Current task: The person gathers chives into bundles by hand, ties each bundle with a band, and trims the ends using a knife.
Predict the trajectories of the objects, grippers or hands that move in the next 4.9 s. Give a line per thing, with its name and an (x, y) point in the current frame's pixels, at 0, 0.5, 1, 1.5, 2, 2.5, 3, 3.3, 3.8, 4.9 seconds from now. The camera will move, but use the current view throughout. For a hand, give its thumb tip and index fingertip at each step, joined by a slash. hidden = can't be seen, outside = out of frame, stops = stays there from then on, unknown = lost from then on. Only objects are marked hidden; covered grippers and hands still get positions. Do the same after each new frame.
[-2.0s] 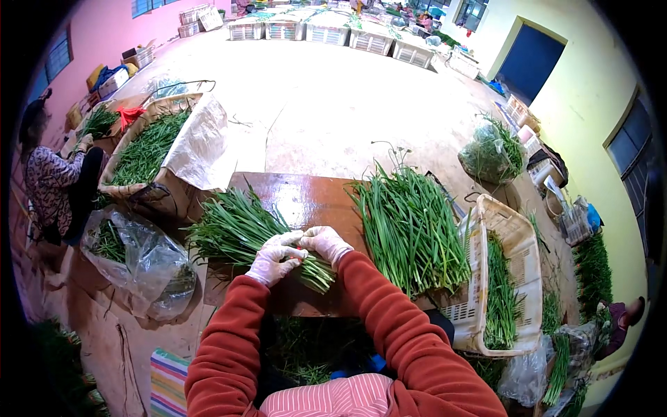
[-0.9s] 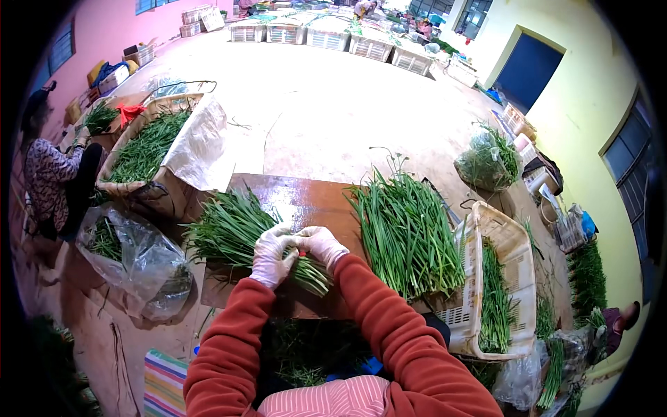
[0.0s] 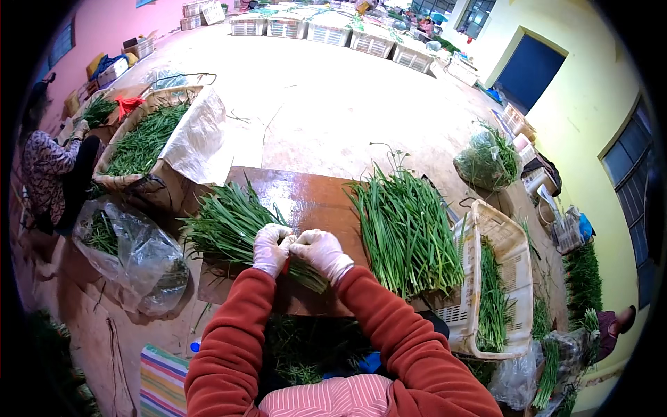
left hand: (291, 238)/(288, 235) (292, 243)/(289, 237) (303, 258)/(299, 247) (289, 243)/(287, 244) (289, 244)/(287, 240) (285, 245)/(277, 236) (306, 256)/(295, 251) (300, 250)/(292, 248) (294, 252)/(286, 250) (290, 248)/(295, 246)
right hand: (293, 247)/(298, 246) (292, 238)/(297, 235) (291, 238)/(291, 239) (293, 242)/(301, 246) (288, 255)/(290, 252) (294, 235)/(298, 234) (288, 241)/(290, 243) (289, 240)/(291, 242) (291, 240)/(294, 242) (288, 260)/(291, 258)

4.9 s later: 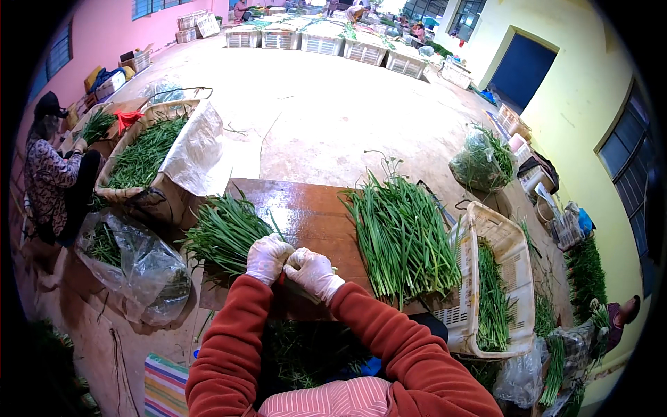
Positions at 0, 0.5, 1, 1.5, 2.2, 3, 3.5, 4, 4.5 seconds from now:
bundle of green chives: (246, 241) (245, 242) (259, 244) (255, 248) (252, 246) (247, 244) (247, 243) (245, 244) (280, 207)
red tie band: (281, 277) (282, 278) (287, 267) (287, 265) (290, 257) (285, 272) (283, 277) (289, 269) (253, 182)
left hand: (288, 255)/(292, 253) (286, 256)/(285, 242) (265, 252)/(260, 249) (257, 255)/(256, 258) (295, 261)/(285, 264) (285, 263)/(283, 260) (281, 259)/(280, 255) (287, 233)/(288, 228) (226, 221)/(257, 230)
right hand: (286, 267)/(289, 265) (285, 271)/(287, 265) (353, 285)/(350, 274) (379, 285)/(376, 277) (306, 257)/(300, 250) (296, 263)/(296, 257) (287, 267)/(292, 259) (293, 246)/(294, 246) (263, 168)/(280, 163)

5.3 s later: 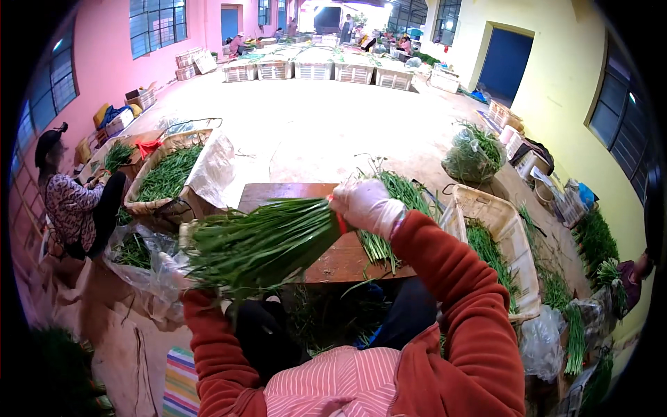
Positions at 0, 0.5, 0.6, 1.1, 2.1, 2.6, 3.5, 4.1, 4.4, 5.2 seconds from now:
bundle of green chives: (279, 238) (323, 270) (323, 276) (309, 248) (302, 244) (307, 240) (305, 250) (312, 255) stops
red tie band: (340, 219) (307, 234) (308, 243) (287, 214) (293, 214) (294, 217) (297, 222) stops
left hand: (163, 247)/(182, 227) (305, 244)/(330, 233) (302, 253)/(332, 248) (311, 223)/(302, 202) (318, 214)/(290, 178) (318, 219)/(294, 188) (316, 223)/(292, 195) (321, 224)/(307, 203) (326, 227)/(310, 206) (324, 223)/(300, 201)
right hand: (331, 204)/(341, 203) (320, 232)/(327, 224) (320, 240)/(326, 233) (315, 214)/(318, 212) (324, 199)/(324, 191) (317, 206)/(316, 206) (335, 213)/(333, 203) (339, 211)/(330, 202) (337, 220)/(330, 210) (334, 217)/(333, 213)

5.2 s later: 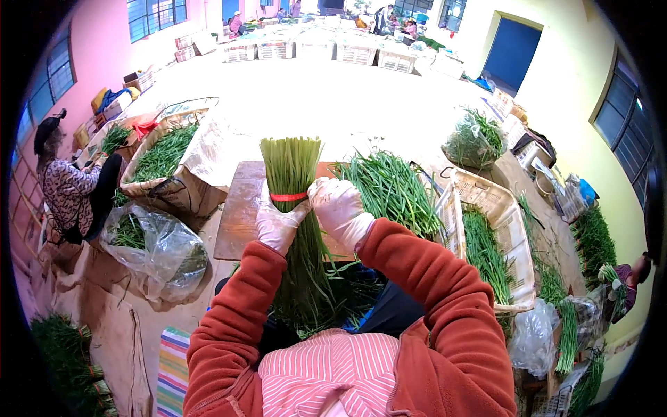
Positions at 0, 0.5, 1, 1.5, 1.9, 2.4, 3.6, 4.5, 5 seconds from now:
bundle of green chives: (300, 231) (299, 223) (306, 231) (308, 235) (310, 239) (304, 234) (307, 240) stops
red tie band: (289, 197) (296, 205) (303, 208) (303, 212) (305, 209) (291, 206) (289, 206) (288, 210) (296, 213)
left hand: (311, 200)/(288, 177) (315, 203)/(289, 175) (322, 216)/(305, 178) (325, 227)/(307, 182) (327, 233)/(312, 182) (313, 210)/(305, 186) (303, 202)/(305, 193) (295, 203)/(307, 198) (300, 206)/(309, 198)
right hand: (322, 194)/(321, 190) (320, 205)/(318, 204) (330, 209)/(321, 215) (324, 218)/(321, 224) (330, 214)/(322, 219) (317, 211)/(309, 215) (319, 217)/(315, 205) (307, 220)/(306, 206) (315, 205)/(334, 198)

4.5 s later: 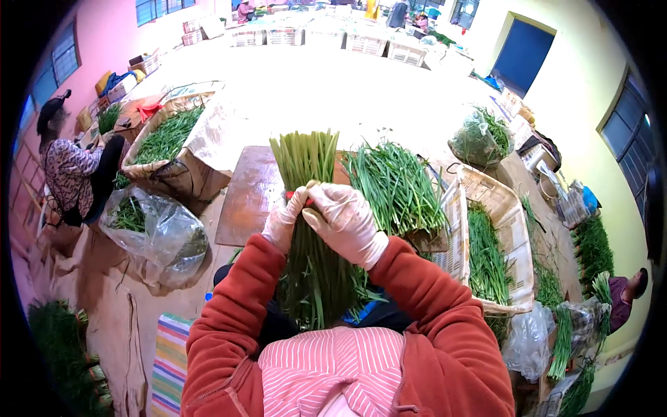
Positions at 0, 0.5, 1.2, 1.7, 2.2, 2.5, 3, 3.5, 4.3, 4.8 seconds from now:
bundle of green chives: (313, 235) (317, 232) (317, 234) (293, 205) (267, 180) (273, 217) (275, 207) (291, 215) stops
red tie band: (296, 197) (304, 200) (306, 203) (285, 169) (292, 181) (294, 217) (294, 208) stops
left hand: (302, 190)/(315, 185) (308, 193)/(317, 185) (314, 209)/(312, 193) (289, 177)/(284, 154) (286, 200)/(299, 177) (291, 230)/(297, 218) (291, 203)/(290, 190) (278, 181)/(284, 170) (263, 172)/(265, 160) (288, 195)/(293, 181)
right hand: (314, 207)/(314, 194) (324, 193)/(343, 186) (312, 205)/(328, 182) (378, 200)/(382, 188) (393, 243)/(397, 237) (392, 245)/(394, 239) (399, 243)/(399, 235) (441, 311)/(439, 306) (391, 379)/(393, 386) (382, 376)/(384, 383)

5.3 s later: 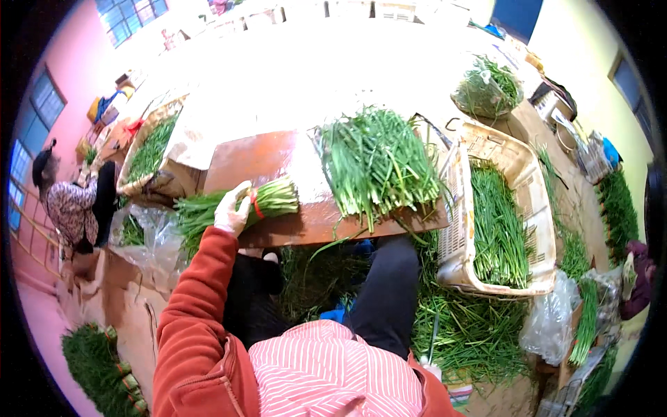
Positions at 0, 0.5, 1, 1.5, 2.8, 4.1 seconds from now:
bundle of green chives: (231, 211) (226, 210) (234, 204) (238, 179) (239, 206) (239, 204)
steel knife: (432, 344) (466, 300) (352, 195) (329, 197) (310, 190) (297, 195)
left hand: (248, 199)/(247, 184) (262, 206)/(254, 176) (286, 218)/(287, 166) (281, 189)/(273, 151) (287, 212)/(281, 180) (289, 210)/(283, 187)
right hand: (423, 358)/(420, 366) (454, 323)/(440, 336) (364, 217)/(369, 225) (334, 215)/(335, 225) (321, 216)/(324, 215) (308, 222)/(314, 214)

